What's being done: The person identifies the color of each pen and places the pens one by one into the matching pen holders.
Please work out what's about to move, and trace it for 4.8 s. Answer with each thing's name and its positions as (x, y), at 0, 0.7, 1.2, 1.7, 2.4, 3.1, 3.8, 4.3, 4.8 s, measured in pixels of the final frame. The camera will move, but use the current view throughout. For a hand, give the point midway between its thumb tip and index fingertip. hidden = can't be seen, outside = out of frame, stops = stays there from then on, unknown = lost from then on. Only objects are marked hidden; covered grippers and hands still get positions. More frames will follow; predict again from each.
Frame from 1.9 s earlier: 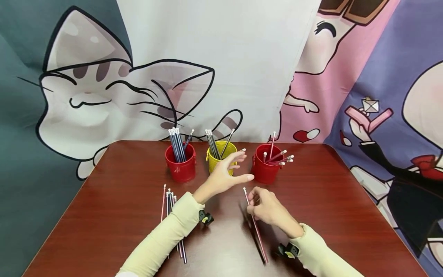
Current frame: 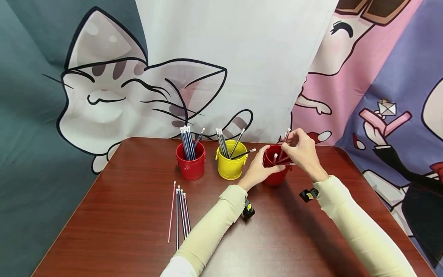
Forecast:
dark blue pencil: (188, 219) (188, 219) (188, 219) (188, 219) (188, 219) (188, 219) (190, 225) (202, 223) (204, 204)
left hand: (277, 156) (277, 156) (274, 155) (269, 160) (232, 179) (179, 150) (189, 149) stops
right hand: (287, 142) (290, 151) (295, 138) (269, 155) (241, 177) (201, 204) (188, 213) (198, 211) (200, 190)

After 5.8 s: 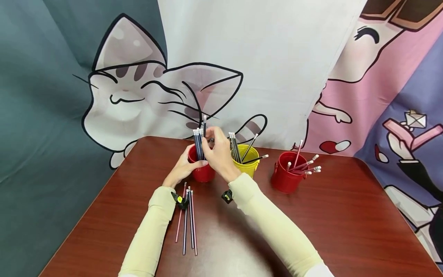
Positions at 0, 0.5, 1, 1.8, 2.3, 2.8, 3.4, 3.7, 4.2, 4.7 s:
dark blue pencil: (205, 137) (206, 151) (194, 158) stops
red pencil: (194, 223) (194, 223) (194, 223) (195, 223) (208, 224) (211, 223) (221, 210) (234, 201) (264, 179) (310, 134)
left hand: (201, 153) (201, 153) (201, 153) (201, 153) (201, 153) (200, 153) (191, 171) (204, 187) (253, 191) (280, 182)
right hand: (203, 136) (207, 152) (208, 155) (193, 213) (202, 214) (207, 213) (218, 201) (232, 195) (263, 177) (314, 130)

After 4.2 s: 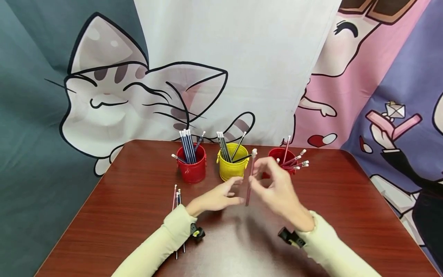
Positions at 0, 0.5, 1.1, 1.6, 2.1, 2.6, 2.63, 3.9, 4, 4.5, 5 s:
red pencil: (251, 178) (294, 130) (288, 141) (288, 152) hidden hidden hidden hidden hidden hidden hidden
dark blue pencil: (180, 200) (180, 200) (180, 200) (180, 200) (180, 200) (180, 200) (180, 200) (180, 200) (180, 200) (175, 224) (196, 219)
left hand: (243, 190) (270, 179) (278, 167) (278, 167) (277, 167) (270, 169) (269, 169) (195, 184) (188, 183) (180, 160) (188, 155)
right hand: (252, 175) (299, 126) (291, 138) (293, 143) (296, 141) (279, 151) (276, 152) (207, 188) (201, 190) (181, 205) (189, 205)

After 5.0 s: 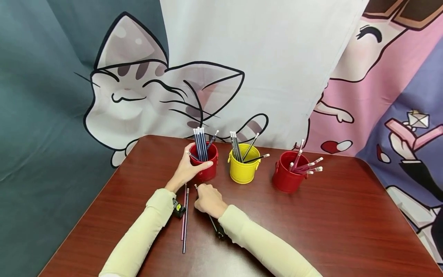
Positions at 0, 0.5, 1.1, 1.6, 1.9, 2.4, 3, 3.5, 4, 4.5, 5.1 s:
dark blue pencil: (208, 214) (214, 209) (224, 190) (216, 139) (211, 132) (208, 146) (217, 147) stops
dark blue pencil: (186, 221) (186, 221) (186, 221) (186, 221) (186, 221) (186, 221) (186, 221) (186, 221) (185, 220) (207, 218) (210, 207)
right hand: (200, 202) (207, 198) (217, 174) (216, 131) (210, 126) (208, 146) (214, 156) (190, 206) (188, 205) (198, 204) (204, 191)

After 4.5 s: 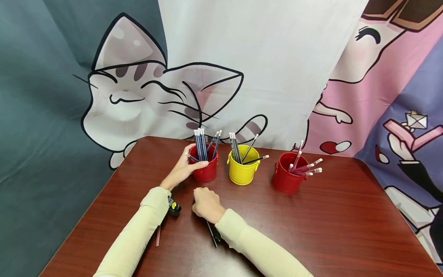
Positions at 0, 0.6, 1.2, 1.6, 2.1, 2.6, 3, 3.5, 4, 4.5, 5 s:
dark blue pencil: (206, 220) (210, 209) (212, 156) (208, 137) (207, 146) (205, 150) (207, 150) hidden hidden hidden hidden
pink pencil: (159, 234) (159, 234) (159, 234) (159, 234) (159, 234) (159, 234) (159, 234) (159, 234) (159, 234) (171, 218) (178, 221)
left hand: (200, 153) (200, 153) (200, 153) (200, 153) (199, 153) (199, 153) (198, 155) (193, 158) (169, 191) (167, 201) (177, 200)
right hand: (198, 206) (204, 193) (212, 146) (209, 131) (205, 145) (205, 152) (210, 153) (218, 165) (270, 200) (305, 188) (296, 166)

